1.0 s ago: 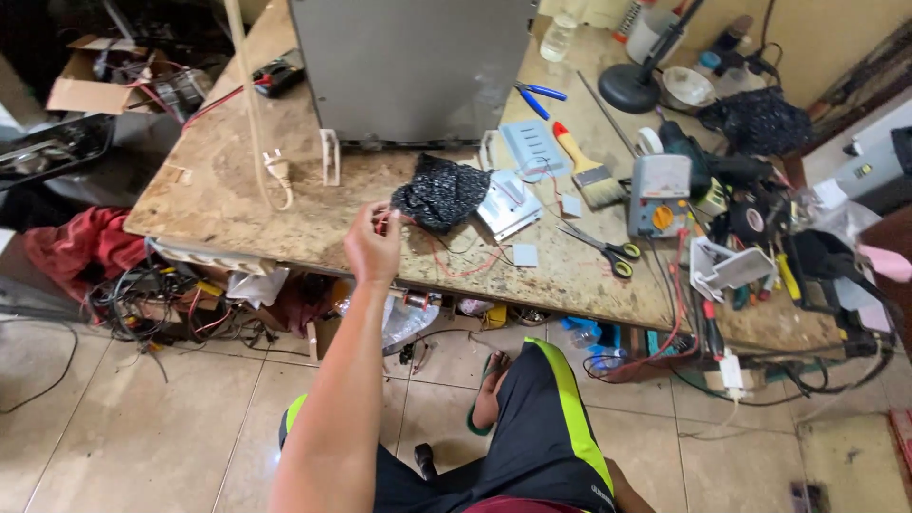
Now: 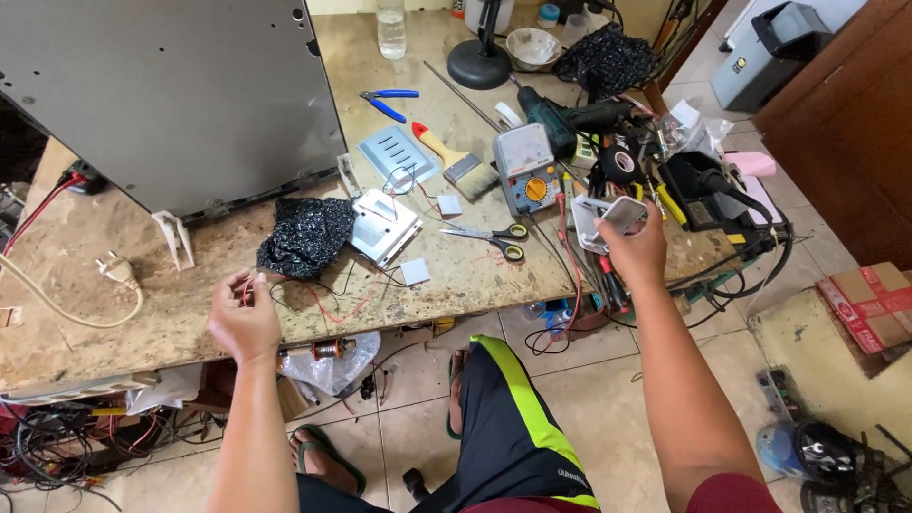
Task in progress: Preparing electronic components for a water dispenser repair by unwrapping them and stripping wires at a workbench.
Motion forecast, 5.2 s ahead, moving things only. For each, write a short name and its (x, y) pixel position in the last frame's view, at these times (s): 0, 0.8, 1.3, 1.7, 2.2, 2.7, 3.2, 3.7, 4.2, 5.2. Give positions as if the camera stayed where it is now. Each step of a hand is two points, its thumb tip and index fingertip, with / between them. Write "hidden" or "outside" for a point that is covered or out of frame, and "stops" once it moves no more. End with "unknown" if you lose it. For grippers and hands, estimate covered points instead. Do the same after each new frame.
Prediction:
white plastic phone stand: (608, 222) (689, 247) (676, 241) stops
red and black screwdriver: (611, 281) (611, 281) (611, 273) (599, 238) stops
right hand: (597, 225)/(647, 205) (669, 252)/(735, 233) (601, 283)/(615, 270) (597, 253)/(607, 240) (566, 239)/(575, 227) (493, 173)/(543, 125) (610, 149)/(608, 157) (623, 183)/(625, 193) (580, 226)/(580, 215) (350, 234)/(330, 225)

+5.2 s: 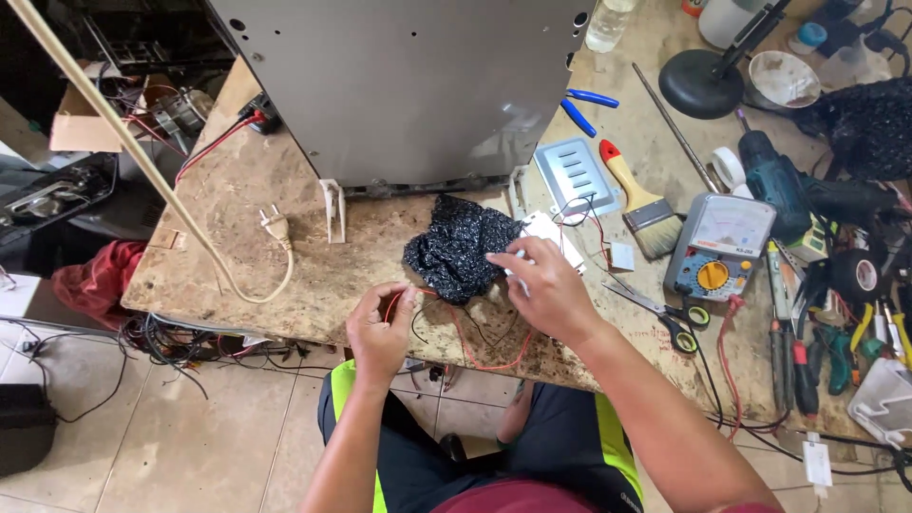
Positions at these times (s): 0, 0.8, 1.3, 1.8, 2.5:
small crumpled black plastic bag: (462, 248) (660, 86) (663, 130) stops
slim dark-handled cutting tool: (779, 365) (779, 365) (779, 365) (784, 360) (703, 426)
left hand: (409, 287)/(404, 285) (413, 296)/(408, 286) (399, 280)/(395, 275) (367, 306)/(361, 295) (555, 430)/(561, 401)
right hand: (511, 278)/(493, 263) (699, 110)/(726, 74) (738, 417)/(741, 411) (771, 377)/(802, 361) (705, 463)/(700, 434)

